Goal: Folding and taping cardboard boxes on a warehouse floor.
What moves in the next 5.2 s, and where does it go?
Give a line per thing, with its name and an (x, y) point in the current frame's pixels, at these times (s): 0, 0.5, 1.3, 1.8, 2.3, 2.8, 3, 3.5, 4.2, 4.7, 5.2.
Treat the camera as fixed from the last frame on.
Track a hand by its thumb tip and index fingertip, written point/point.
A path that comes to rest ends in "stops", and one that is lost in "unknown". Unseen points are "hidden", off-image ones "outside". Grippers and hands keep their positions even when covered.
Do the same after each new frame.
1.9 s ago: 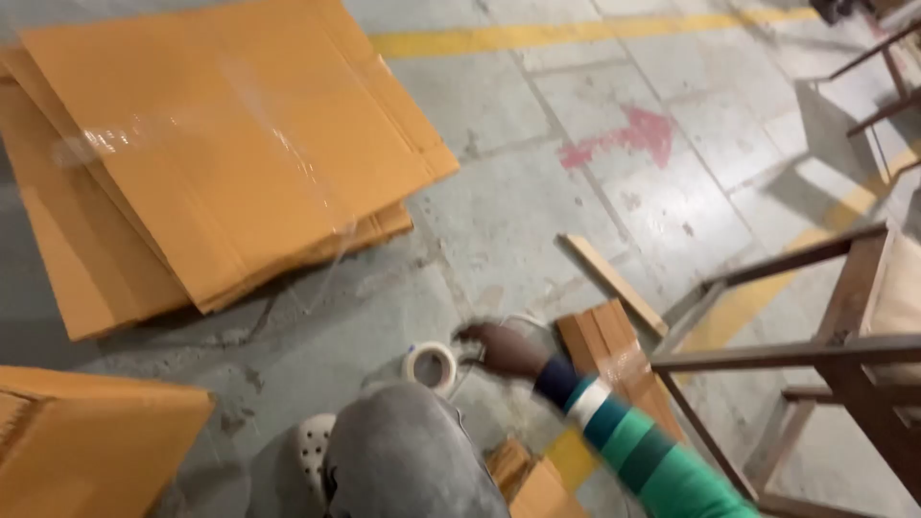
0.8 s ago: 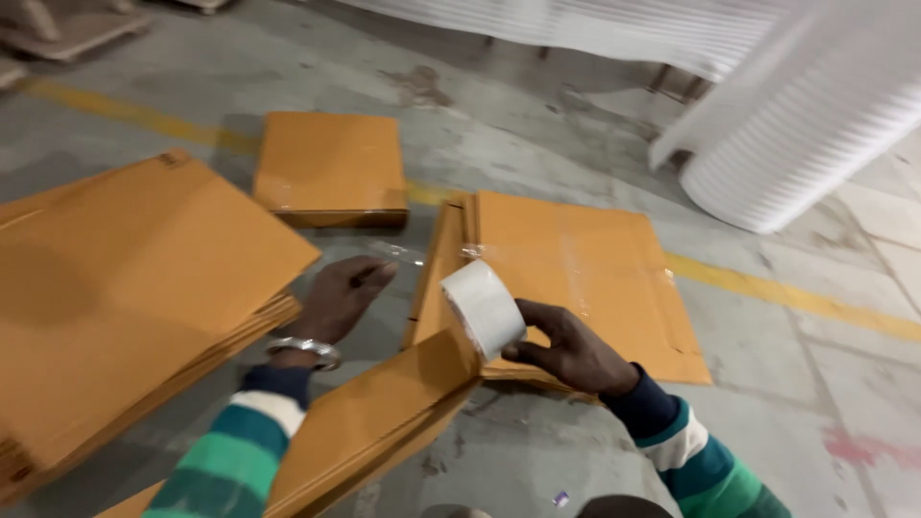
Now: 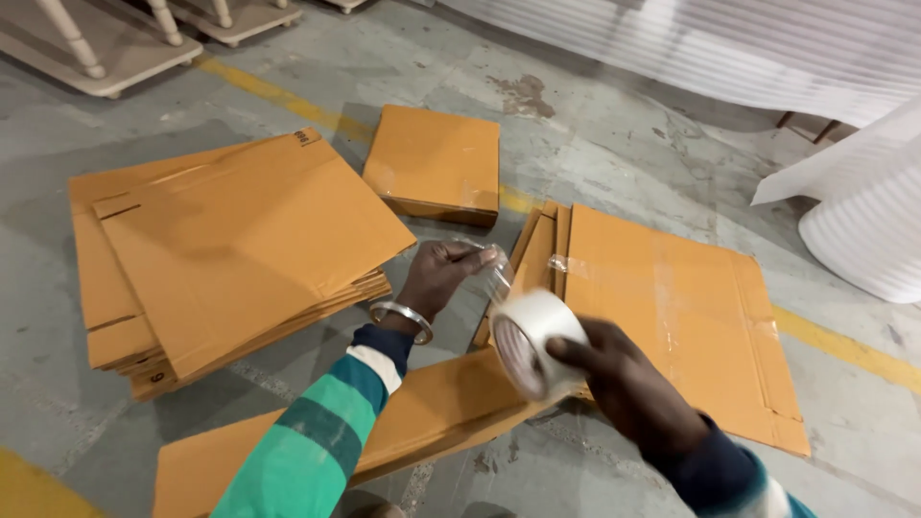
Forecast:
roll of clear packing tape: (538, 344) (542, 431) (546, 433) (541, 432) (539, 417) (527, 411) (526, 395) (516, 386) (506, 427) (507, 421) hidden
assembled narrow cardboard box: (381, 429) (381, 429) (381, 429) (381, 429) (364, 420) (357, 414) (355, 421) (316, 402) (318, 406) (423, 315) (424, 312)
left hand: (486, 256)/(493, 253) (484, 301)/(483, 310) (482, 324)/(476, 335) (465, 352)/(466, 355) (491, 318)/(489, 340) (495, 311)/(467, 342) (482, 324)/(458, 331) (483, 385)/(439, 299) (475, 386)/(450, 297) (515, 402)/(514, 374) (502, 400)/(500, 392)
right hand: (555, 346)/(533, 341) (551, 448)/(533, 403) (563, 441)/(545, 399) (562, 448)/(550, 404) (557, 432)/(527, 394) (546, 433)/(530, 387) (543, 420)/(540, 367) (522, 396)/(507, 372) (495, 397)/(483, 396) (505, 423)/(501, 395) (476, 408)/(477, 381)

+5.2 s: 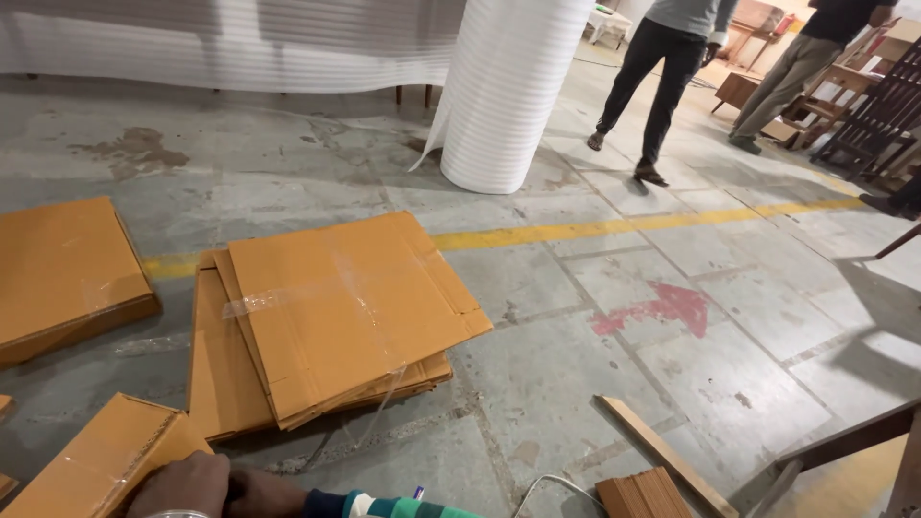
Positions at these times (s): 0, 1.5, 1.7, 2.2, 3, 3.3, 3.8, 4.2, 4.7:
roll of clear packing tape: hidden (30, 388) (32, 384) (145, 437) (156, 471) (197, 504) (303, 417) (231, 349) outside
assembled narrow cardboard box: (108, 463) outside outside outside outside outside outside outside outside
left hand: (211, 487)/(211, 479) (185, 490)/(211, 455) outside/(189, 514) (101, 414)/(89, 413) (98, 420)/(110, 432) (102, 421)/(104, 442) outside outside outside
right hand: (218, 510)/(208, 483) (4, 459)/(13, 452) (2, 458)/(13, 448) (119, 493)/(101, 491) outside outside (297, 459)/(291, 449) (239, 376)/(222, 357) outside

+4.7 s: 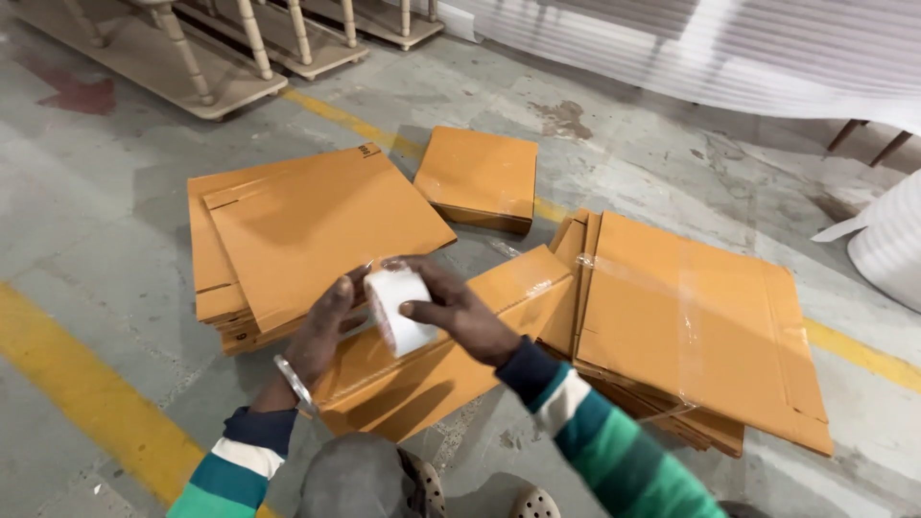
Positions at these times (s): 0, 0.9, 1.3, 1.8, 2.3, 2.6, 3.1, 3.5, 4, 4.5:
roll of clear packing tape: (400, 309) (387, 373) (374, 358) (376, 359) (380, 357) (379, 345) (374, 347) (398, 430) (410, 433) hidden
assembled narrow cardboard box: (439, 353) (439, 353) (439, 353) (439, 353) (439, 353) (439, 353) (450, 352) (454, 369) (459, 375) (445, 364)
left hand: (346, 289)/(375, 275) (349, 311)/(353, 324) (346, 362)/(356, 353) (333, 363)/(339, 348) (342, 342)/(360, 342) (342, 344)/(348, 331) (371, 409)/(331, 347) (372, 399)/(329, 342) (368, 412)/(338, 325) (421, 400)/(421, 373)
right hand: (404, 312)/(392, 268) (385, 369)/(384, 306) (371, 358)/(374, 308) (377, 363)/(377, 315) (388, 355)/(387, 311) (388, 339)/(388, 300) (375, 320)/(376, 314) (402, 391)/(392, 390) (405, 401)/(399, 402) (419, 413)/(416, 386)

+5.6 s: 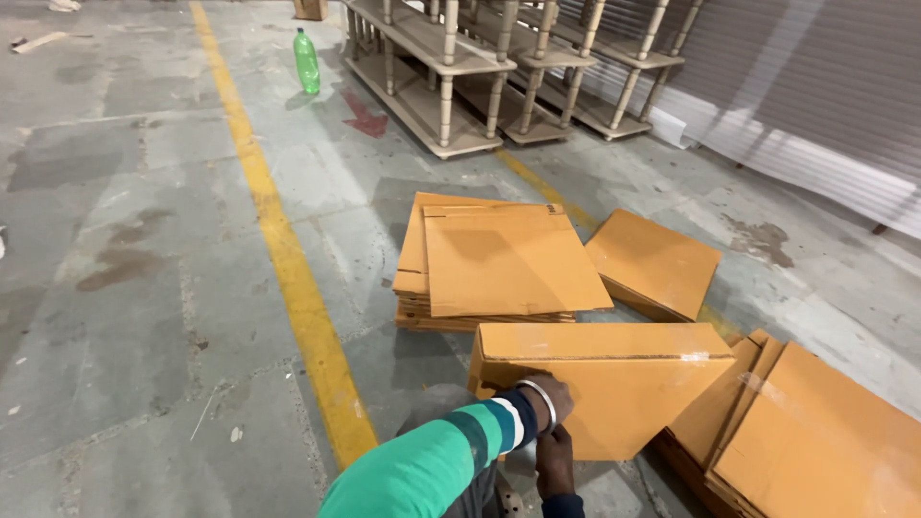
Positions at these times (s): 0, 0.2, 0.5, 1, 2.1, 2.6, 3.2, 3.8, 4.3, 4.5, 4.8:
roll of clear packing tape: hidden hidden (643, 407) (595, 318) (520, 404) (518, 422) (510, 438) (515, 450) (666, 372) (707, 397) (784, 500)
assembled narrow cardboard box: (597, 381) (600, 385) (584, 378) (592, 381) (586, 384) (585, 385) (573, 389) (570, 389) (569, 382) (572, 383) (601, 381)
left hand: (551, 418)/(555, 408) (556, 409)/(555, 406) (557, 405)/(556, 405) (553, 423)/(552, 412) (556, 343)/(515, 350) (559, 349)/(520, 356) (553, 348)/(526, 361) (550, 347)/(528, 356) (551, 366)/(535, 321) (542, 391)/(535, 313) (545, 394)/(555, 322)
right hand: (542, 424)/(536, 423) (539, 433)/(542, 431) (629, 401)/(628, 395) (563, 324)/(560, 324) (538, 387)/(554, 387) (539, 406)/(552, 406) (542, 415)/(551, 414) (541, 431)/(550, 432) (675, 364)/(698, 359) (704, 385)/(707, 366) (770, 487)/(759, 461)

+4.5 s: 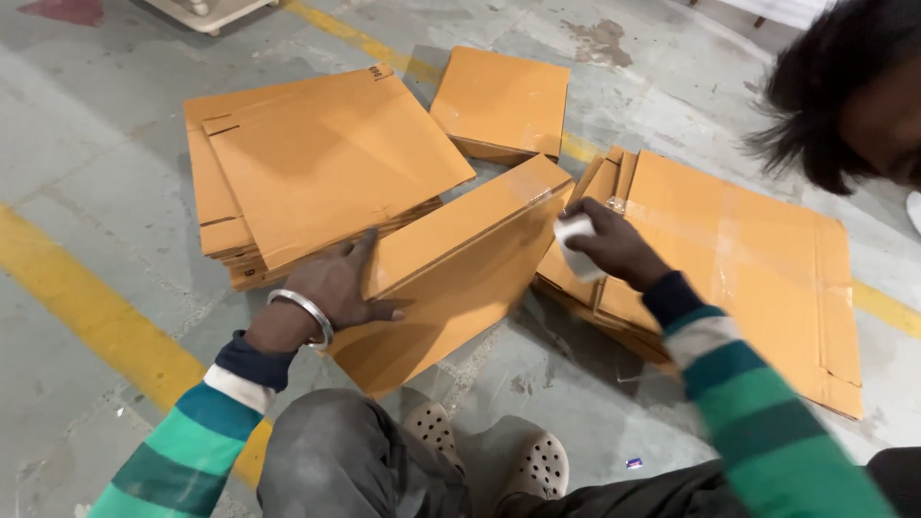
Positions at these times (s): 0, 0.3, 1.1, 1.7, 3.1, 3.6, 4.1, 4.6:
roll of clear packing tape: (580, 246) (659, 317) (626, 370) (612, 430) (602, 439) stops
assembled narrow cardboard box: (449, 273) (475, 265) (502, 78) (517, 97) stops
flat-packed cardboard box: hidden hidden hidden hidden (615, 236) (629, 205) (483, 95) (352, 111)
taped bundle of flattened boxes: (734, 273) (734, 273) (734, 273) (734, 273) (737, 241) (754, 230) (772, 263) (759, 287)
left hand: (402, 319)/(368, 223) (398, 334)/(384, 237) (501, 163)/(515, 114) (534, 307)/(522, 291) (599, 308)/(593, 309) (573, 249)/(568, 249) (341, 46)/(337, 50) (50, 149)/(78, 119)
right hand: (574, 240)/(574, 217) (646, 320)/(634, 296) (619, 375)/(615, 353) (590, 444)/(584, 415) (625, 311)/(619, 295) (674, 297)/(673, 286) (640, 316)/(640, 300) (577, 287)/(577, 254)

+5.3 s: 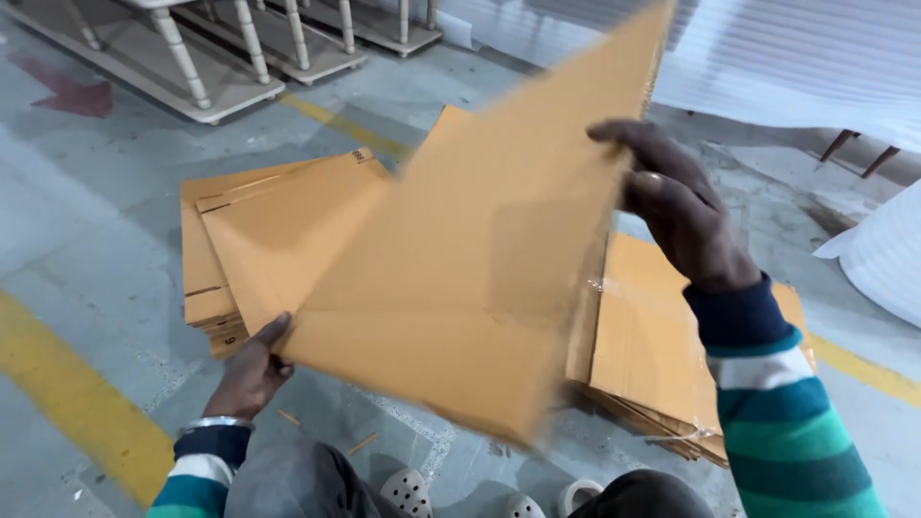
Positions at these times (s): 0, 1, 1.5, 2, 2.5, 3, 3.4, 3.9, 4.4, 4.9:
flat-packed cardboard box: (468, 259) (381, 246) (340, 212) (428, 404) (440, 377) (442, 371) (432, 368) (444, 366) (441, 374) (448, 374)
left hand: (282, 320)/(282, 320) (188, 368)/(208, 364) (161, 267)/(147, 275) (362, 375)/(345, 346) (396, 393)/(416, 324) (431, 377)/(420, 339) (448, 374)/(416, 358) (440, 377)/(406, 366) (405, 379)/(392, 328) (418, 382)/(401, 299)
right hand: (632, 181)/(604, 141) (466, 211)/(476, 202) (563, 325)/(554, 314) (489, 350)/(478, 331) (463, 350)/(446, 339) (462, 341)/(446, 322) (467, 344)/(453, 332) (485, 328)/(477, 317) (511, 339)/(500, 325) (581, 385)/(551, 353)

